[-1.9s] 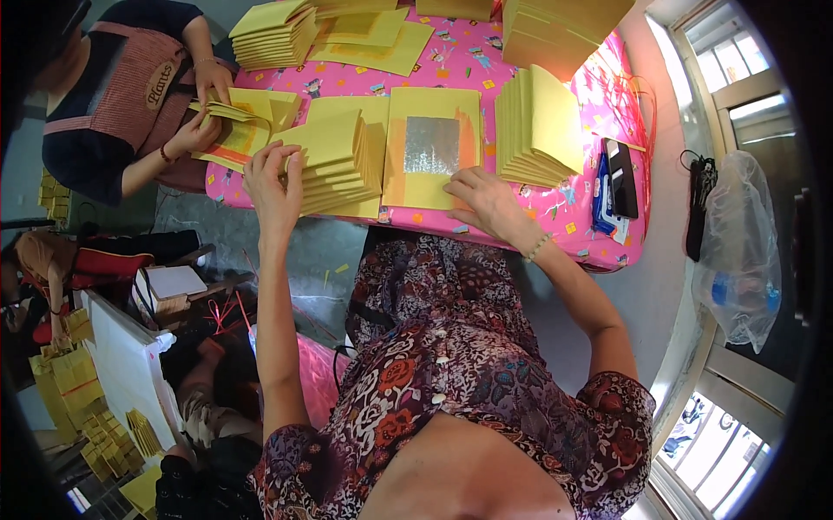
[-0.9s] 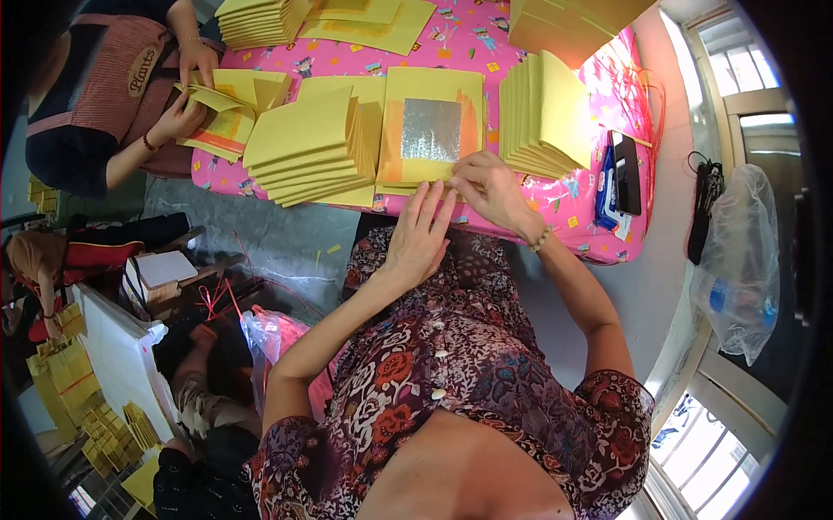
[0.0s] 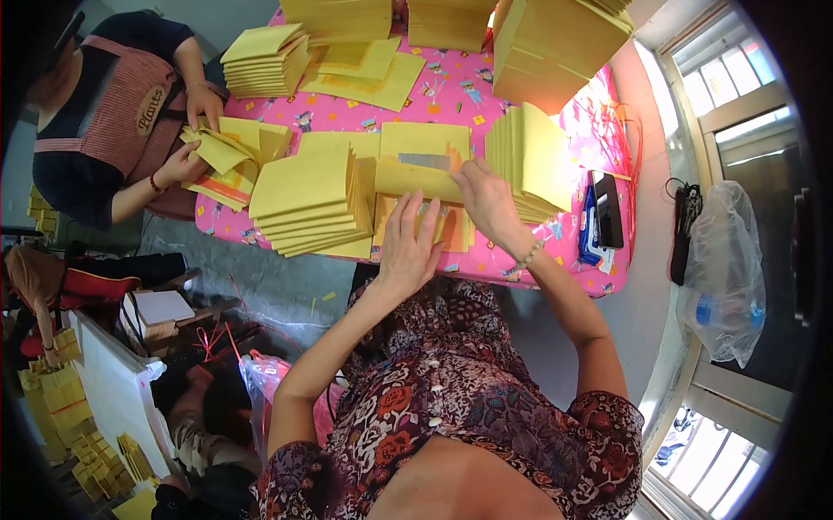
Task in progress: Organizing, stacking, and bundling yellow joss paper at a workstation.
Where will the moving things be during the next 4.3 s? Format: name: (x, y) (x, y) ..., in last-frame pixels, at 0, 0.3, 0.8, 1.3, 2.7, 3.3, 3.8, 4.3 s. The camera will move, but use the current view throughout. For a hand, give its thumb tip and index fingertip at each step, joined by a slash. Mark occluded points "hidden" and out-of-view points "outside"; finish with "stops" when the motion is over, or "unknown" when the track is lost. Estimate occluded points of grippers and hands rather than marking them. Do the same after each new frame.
left hand: (439, 244)/(437, 200) (446, 214)/(440, 166) (454, 192)/(442, 146) (455, 186)/(441, 145) (457, 187)/(440, 145) (459, 189)/(438, 145) (450, 198)/(437, 146) (441, 201)/(422, 145)
right hand: (457, 176)/(468, 180) (451, 138)/(460, 137) (442, 133)/(446, 126) (443, 129)/(440, 121) (434, 134)/(428, 125) (434, 131)/(427, 123) (454, 194)/(450, 180) (452, 200)/(450, 188)

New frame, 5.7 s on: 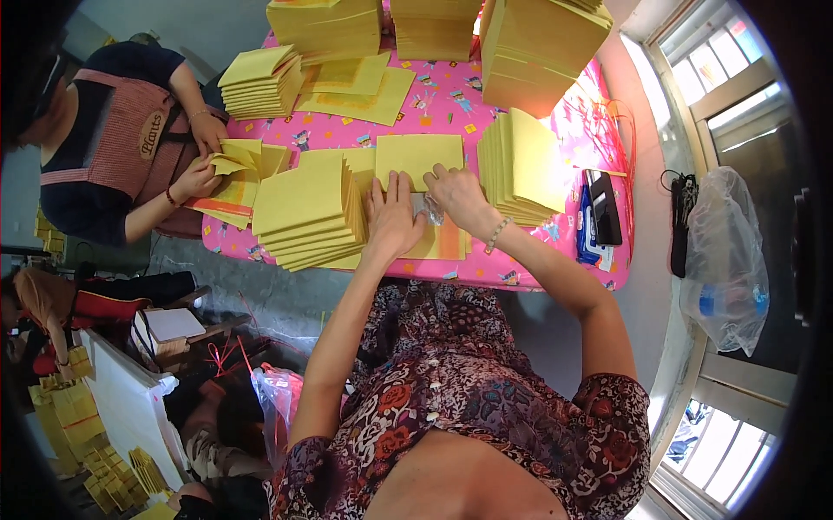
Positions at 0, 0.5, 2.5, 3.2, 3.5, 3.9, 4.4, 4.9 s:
bunch of yellow joss paper with silver foil and orange print: (419, 160) (418, 145) (308, 201) (305, 184) (306, 186) (298, 192) stops
bunch of yellow joss paper with silver foil and orange print: (423, 231) (423, 231) (423, 231) (423, 231) (424, 213) (421, 207) (419, 206) (420, 194)
left hand: (421, 214)/(399, 174) (408, 145)/(363, 132) (292, 234)/(290, 214) (285, 218)/(299, 199) (286, 220)/(302, 197) (326, 244)/(342, 224) (414, 267)/(418, 248) (434, 250)/(443, 228)
right hand: (443, 196)/(437, 185) (439, 166)/(443, 162) (354, 245)/(337, 215) (443, 258)/(440, 231) (442, 252)/(448, 239) (446, 238)/(448, 233) (446, 231)/(449, 231) (446, 196)/(455, 196)

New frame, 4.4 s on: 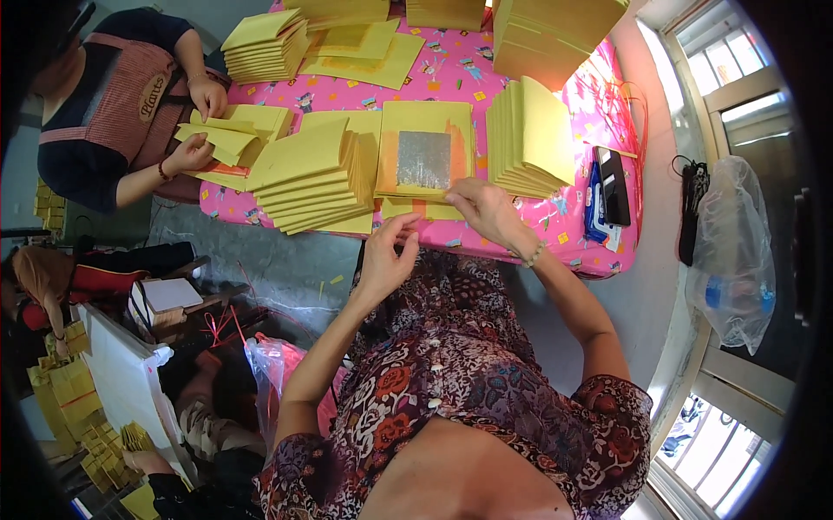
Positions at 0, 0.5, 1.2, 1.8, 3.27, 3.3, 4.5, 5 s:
bunch of yellow joss paper with silver foil and orange print: (424, 153) (425, 143) (427, 126) stops
left hand: (416, 235)/(421, 216) (438, 218)/(448, 195) (453, 177)/(438, 131) (453, 174)/(437, 130) (448, 176)/(435, 135) (448, 175)/(436, 134) (432, 182)/(404, 148) (426, 178)/(404, 144)
right hand: (450, 199)/(454, 200) (452, 163)/(462, 164) (441, 103)/(455, 104) (424, 111)/(422, 105) (450, 166)/(448, 155) (452, 173)/(451, 162) (454, 184)/(451, 170) (450, 174)/(449, 161)

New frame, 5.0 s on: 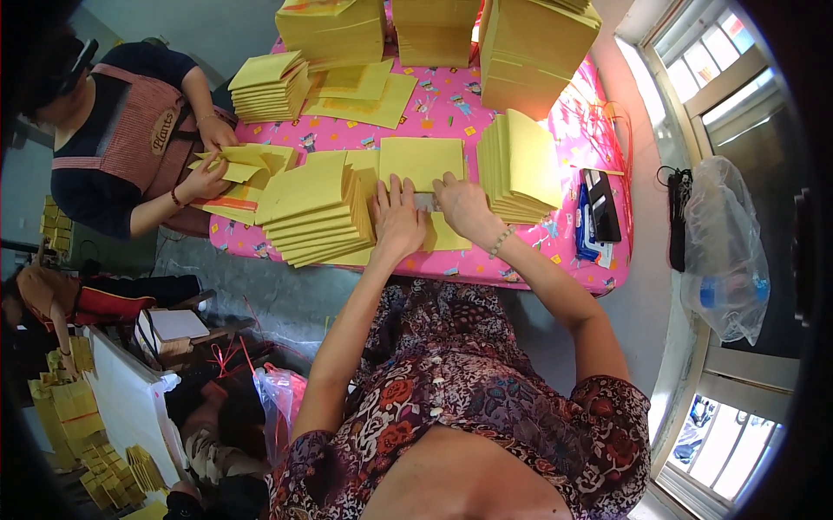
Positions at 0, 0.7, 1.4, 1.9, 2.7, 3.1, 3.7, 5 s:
bunch of yellow joss paper with silver foil and orange print: (422, 162) (420, 157) (417, 133) (333, 122) (301, 194) (307, 200) (311, 196) hidden
yellow joss sheets with shiny foil square: (362, 165) (362, 165) (362, 165) (362, 165) (362, 165) (362, 165) (362, 165) (355, 225)
left hand: (424, 209)/(402, 178) (419, 186)/(376, 167) (414, 155)/(367, 138) (307, 142)/(274, 128) (277, 213)/(260, 211) (285, 225)/(286, 227) (279, 207)/(297, 212) (271, 214)/(293, 212)
right hand: (446, 204)/(445, 192) (440, 192)/(438, 184) (442, 178)/(444, 168) (395, 152)/(382, 134) (333, 211)/(331, 196) (356, 251)/(338, 215) (363, 244)/(340, 208) (370, 265)/(362, 254)

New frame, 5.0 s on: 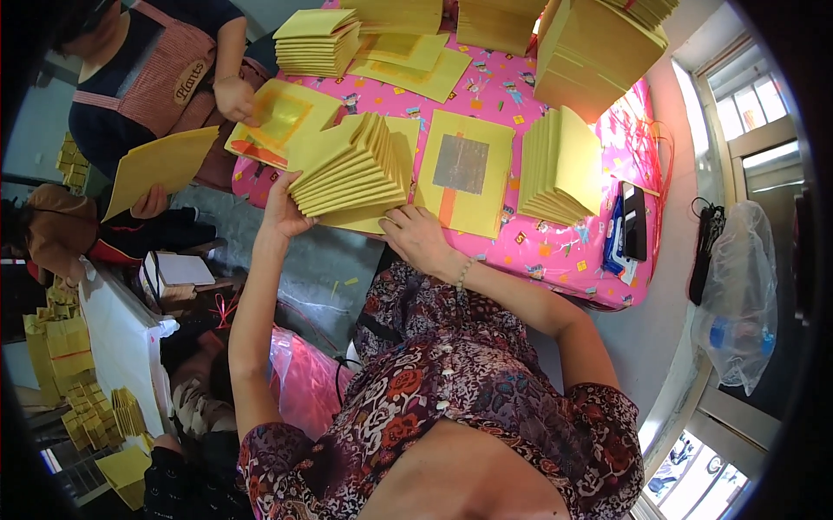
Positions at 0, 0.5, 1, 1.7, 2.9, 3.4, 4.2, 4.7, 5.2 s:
yellow joss sheets with shiny foil square: (387, 195) (395, 193) (454, 200) (509, 131) (463, 205) (460, 210) (462, 203) (471, 199) (474, 200)
left hand: (298, 171)/(322, 171) (300, 169)/(325, 165) (309, 177)/(322, 174) (308, 180)/(320, 185) (432, 224)/(425, 198) (429, 236)/(411, 200) (463, 231)/(455, 212) (466, 222)/(459, 207) (465, 220)/(461, 205)
right hand: (393, 238)/(387, 226) (441, 225)/(424, 211) (513, 232)/(508, 221) (585, 154)/(585, 142) (500, 268)/(497, 253) (499, 237)/(515, 209) (471, 250)/(476, 221) (469, 246)/(474, 220) (471, 243)/(479, 216)

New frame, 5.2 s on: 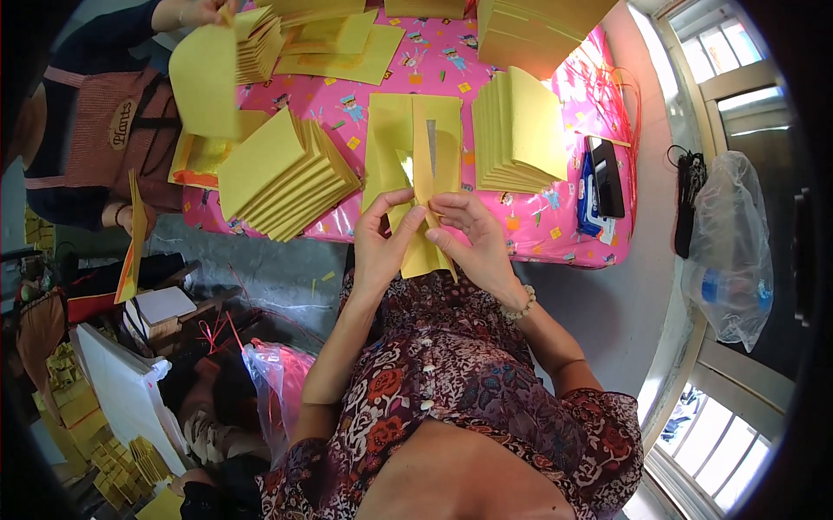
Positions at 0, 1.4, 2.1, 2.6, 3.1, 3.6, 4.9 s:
yellow joss sheets with shiny foil square: (426, 188) (437, 191) (438, 191) (438, 191) (436, 191) (437, 189) (615, 94)
single yellow joss sheet: hidden (407, 191) (406, 186) (405, 186) (405, 185) (403, 186) (377, 183)
left hand: (421, 208)/(415, 192) (413, 203)/(414, 197) (412, 201)/(413, 205) (414, 203)/(412, 203) (420, 204)/(416, 201) (418, 203)/(414, 201) (352, 211)/(352, 204)
right hand: (431, 232)/(436, 201) (436, 213)/(441, 186) (434, 217)/(439, 187) (428, 225)/(439, 188) (430, 224)/(436, 191) (435, 218)/(437, 191) (632, 114)/(633, 108)

